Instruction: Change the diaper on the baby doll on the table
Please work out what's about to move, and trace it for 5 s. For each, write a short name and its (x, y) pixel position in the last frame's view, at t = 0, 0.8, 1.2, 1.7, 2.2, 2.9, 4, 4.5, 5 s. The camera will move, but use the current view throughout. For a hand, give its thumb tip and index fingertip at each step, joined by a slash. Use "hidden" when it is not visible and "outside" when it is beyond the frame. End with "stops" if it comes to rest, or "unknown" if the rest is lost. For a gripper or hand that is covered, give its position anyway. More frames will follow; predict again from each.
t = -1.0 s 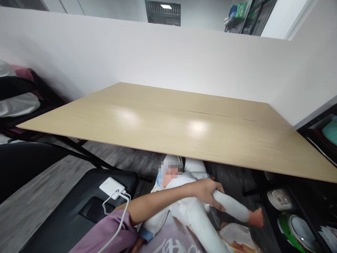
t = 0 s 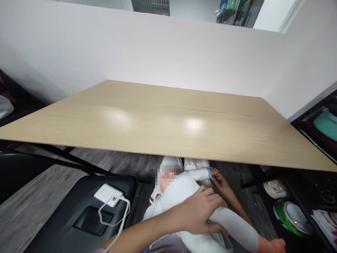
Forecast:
baby doll in white clothes: (184, 200) (186, 209) (200, 201) (205, 159) (196, 128) (194, 106) (195, 103) stops
white diaper with orange print: (197, 167) (196, 163) (196, 163) (196, 163) (196, 163) (196, 163) (196, 163) (197, 179) (197, 178)
left hand: (228, 236)/(227, 210) (161, 215)/(158, 204) (164, 203)/(163, 179) (180, 147)/(181, 135) (178, 122)/(173, 118) (175, 105)/(171, 100) (183, 140)/(186, 137) (189, 173)/(186, 178) unknown
right hand: (214, 176)/(213, 172) (189, 177)/(184, 174) (217, 171)/(210, 162) (227, 150)/(225, 145) (215, 126)/(216, 127) (211, 108)/(214, 107) unknown

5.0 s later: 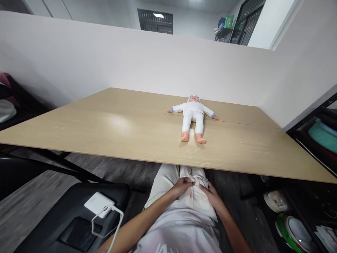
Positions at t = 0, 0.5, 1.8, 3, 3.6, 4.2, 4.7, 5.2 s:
baby doll in white clothes: (194, 112) (194, 112) (194, 112) (194, 112) (194, 112) (193, 111) (191, 102) (188, 100)
white diaper with orange print: (194, 188) (195, 180) (191, 177) (193, 181) (191, 165) (190, 165) (189, 155) (189, 142)
right hand: (200, 185)/(201, 184) (198, 191)/(202, 177) (208, 158)/(211, 158) (219, 153)/(221, 154) (185, 161)/(186, 148) (186, 165)/(185, 147) (184, 145)/(183, 133) unknown

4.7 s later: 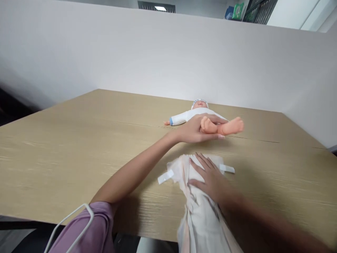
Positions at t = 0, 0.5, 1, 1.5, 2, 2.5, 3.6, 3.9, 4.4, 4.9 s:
baby doll in white clothes: (201, 116) (196, 113) (201, 124) (200, 126) (200, 126) (201, 126) (200, 130) stops
white diaper with orange print: (199, 200) (199, 182) (199, 162) (200, 159) (200, 159) (199, 160) (202, 140) (201, 142) (200, 145) (199, 147)
left hand: (226, 139)/(231, 126) (222, 126)/(227, 118) (219, 156)/(225, 145) (180, 168)/(190, 158) (174, 161)/(190, 157) (177, 161)/(189, 159) (193, 122)/(191, 130) (189, 123)/(183, 127) (218, 142)/(213, 134) (215, 143)/(213, 130)

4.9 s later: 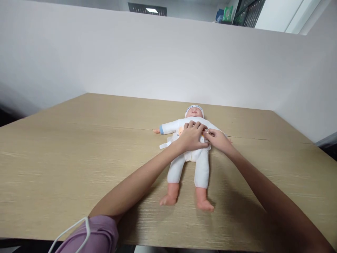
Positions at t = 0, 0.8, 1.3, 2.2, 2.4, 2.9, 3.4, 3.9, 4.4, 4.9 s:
left hand: (208, 144)/(206, 131) (168, 143)/(163, 142) (168, 134)/(159, 141) (182, 136)/(180, 136) (183, 163)/(184, 167) (191, 162)/(182, 162) (189, 161)/(185, 160) (188, 156)/(180, 153) (190, 156)/(185, 158) (188, 152)/(182, 159)
right hand: (204, 132)/(209, 138) (197, 140)/(196, 135) (184, 134)/(188, 135) (188, 145)/(188, 145) (189, 177)/(187, 176) (196, 164)/(197, 162) (194, 168)/(194, 161) (198, 160)/(204, 157) (197, 159)/(198, 158) (198, 157)/(201, 160)

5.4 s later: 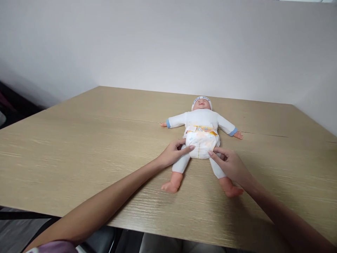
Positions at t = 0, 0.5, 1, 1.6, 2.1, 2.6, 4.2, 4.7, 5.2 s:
baby doll in white clothes: (202, 126) (201, 126) (202, 130) outside outside outside outside outside outside
white diaper with orange print: (201, 142) (202, 143) (203, 147) outside outside outside hidden hidden hidden
left hand: (196, 147)/(197, 148) (182, 130)/(179, 123) (185, 127)/(178, 124) outside outside outside outside outside outside
right hand: (208, 152)/(211, 160) (224, 133)/(226, 125) (221, 129)/(223, 129) outside outside outside unknown

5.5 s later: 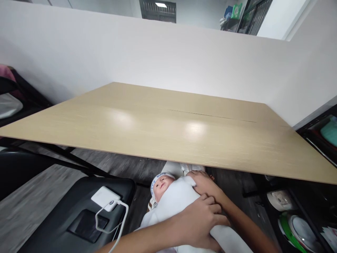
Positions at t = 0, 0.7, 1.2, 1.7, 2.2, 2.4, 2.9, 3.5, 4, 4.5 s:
baby doll in white clothes: (182, 205) (211, 206) (206, 166) (202, 152) (198, 125) (196, 113) (196, 110) stops
white diaper with orange print: (193, 169) (193, 169) (193, 169) (193, 169) (193, 169) (193, 169) (193, 169) (193, 169) (198, 185) (206, 220)
left hand: outside/(229, 227) (171, 188)/(169, 169) (183, 152)/(181, 141) (175, 148)/(172, 138) (179, 121)/(174, 116) (179, 111)/(174, 107) (177, 110)/(174, 105) (172, 115)/(172, 111) (190, 183)/(185, 188) (205, 198)/(203, 192)
right hand: (193, 185)/(187, 179) (224, 171)/(224, 160) (229, 153)/(229, 150) (226, 152)/(227, 149) (216, 126)/(216, 123) (212, 116)/(213, 114) (213, 114)/(216, 108) (213, 135)/(215, 127) (211, 181)/(211, 186) (212, 200)/(207, 197)

